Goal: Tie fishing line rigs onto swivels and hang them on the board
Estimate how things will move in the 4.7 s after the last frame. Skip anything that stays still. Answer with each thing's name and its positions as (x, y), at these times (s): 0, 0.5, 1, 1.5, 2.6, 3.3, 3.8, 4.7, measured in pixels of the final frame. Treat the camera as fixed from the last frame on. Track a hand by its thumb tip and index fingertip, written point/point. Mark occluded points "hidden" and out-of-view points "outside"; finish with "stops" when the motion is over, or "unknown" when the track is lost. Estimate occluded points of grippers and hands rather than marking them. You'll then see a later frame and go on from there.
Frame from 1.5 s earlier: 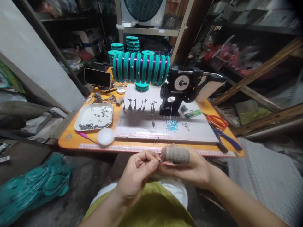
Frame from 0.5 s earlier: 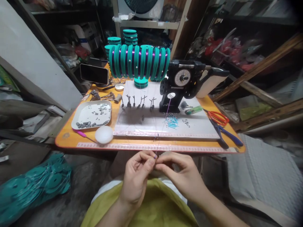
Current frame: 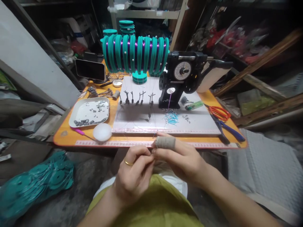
small metal swivel with fishing line: (153, 153) (152, 149) (151, 151) (150, 151) (146, 150) (153, 143) (154, 146) (149, 144)
left hand: (150, 160)/(156, 161) (147, 155)/(154, 155) (150, 152)/(149, 160) (149, 150)/(150, 156) (144, 152)/(144, 158) (137, 136)/(138, 136) (151, 138)/(152, 138) (147, 146)/(150, 147)
right hand: (162, 157)/(153, 156) (158, 144)/(151, 143) (156, 153)/(152, 153) (156, 151)/(153, 151) (153, 155)/(149, 153) (159, 144)/(156, 145) (159, 147)/(157, 148) (154, 145)/(153, 143)

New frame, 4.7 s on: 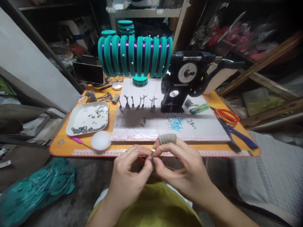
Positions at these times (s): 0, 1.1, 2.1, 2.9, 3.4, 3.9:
small metal swivel with fishing line: (151, 157) (151, 157) (156, 171) (135, 181) (137, 179) (143, 176)
left hand: (149, 157)/(153, 160) (144, 155)/(147, 155) (145, 170)/(152, 171) (130, 174)/(129, 178) (130, 181)/(131, 181) (139, 180)/(140, 181)
right hand: (158, 158)/(156, 157) (158, 156)/(153, 156) (162, 168)/(158, 171) (146, 185)/(142, 189) (146, 180)/(141, 184) (149, 179)/(146, 181)

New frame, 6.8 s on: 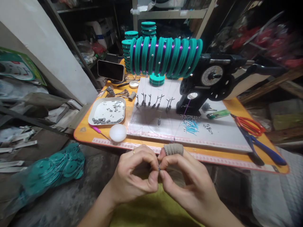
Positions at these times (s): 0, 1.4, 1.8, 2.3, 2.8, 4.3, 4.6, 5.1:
small metal swivel with fishing line: (159, 169) (158, 162) (157, 161) (157, 162) (157, 163) (157, 160) (158, 159) (160, 161)
left hand: (156, 170)/(157, 172) (151, 164)/(154, 167) (152, 167)/(155, 169) (153, 166)/(156, 168) (151, 165)/(154, 170) (155, 163)/(155, 164) (156, 163)/(155, 163) (156, 161)/(152, 162)
right hand: (163, 172)/(161, 171) (163, 167)/(160, 165) (161, 169)/(159, 163) (160, 172)/(158, 165) (160, 171)/(157, 166) (163, 166)/(160, 165) (162, 165)/(160, 164) (167, 164)/(162, 164)

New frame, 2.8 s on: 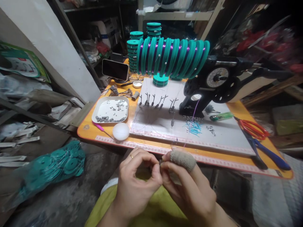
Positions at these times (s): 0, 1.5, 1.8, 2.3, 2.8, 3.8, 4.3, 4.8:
small metal swivel with fishing line: (160, 162) (161, 160) (161, 159) (164, 160) (163, 158) (160, 156) stops
left hand: (154, 164)/(158, 169) (158, 162)/(158, 163) (159, 162)/(158, 162) (159, 160)/(156, 161) (156, 162)/(161, 162) (152, 160)/(158, 162) (153, 162)/(159, 164) (155, 162)/(155, 167)
right hand: (163, 171)/(160, 165) (166, 165)/(163, 164) (165, 165)/(163, 164) (170, 164)/(166, 163) (167, 164)/(164, 162) (166, 164)/(161, 160) (166, 166)/(162, 160) (166, 164)/(161, 160)

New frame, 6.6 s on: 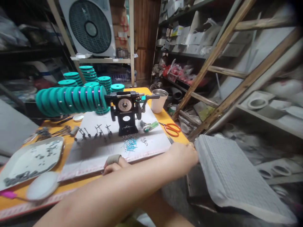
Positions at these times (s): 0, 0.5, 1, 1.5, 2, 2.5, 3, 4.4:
small metal swivel with fishing line: hidden (103, 172) (91, 188) (81, 198) (78, 202) (77, 205) (77, 204) (79, 200)
right hand: (105, 176)/(104, 172) (107, 173)/(104, 173) (97, 187)/(91, 190) (91, 197)/(80, 202) (87, 202)/(77, 205) (86, 205)/(76, 208) (87, 205)/(76, 207) (87, 204)/(77, 205)

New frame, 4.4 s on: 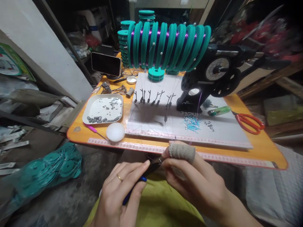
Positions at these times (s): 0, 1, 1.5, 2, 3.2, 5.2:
left hand: (138, 181)/(151, 167) (137, 181)/(149, 166) (137, 180)/(149, 166) (138, 181)/(150, 166) (138, 182)/(148, 167) outside

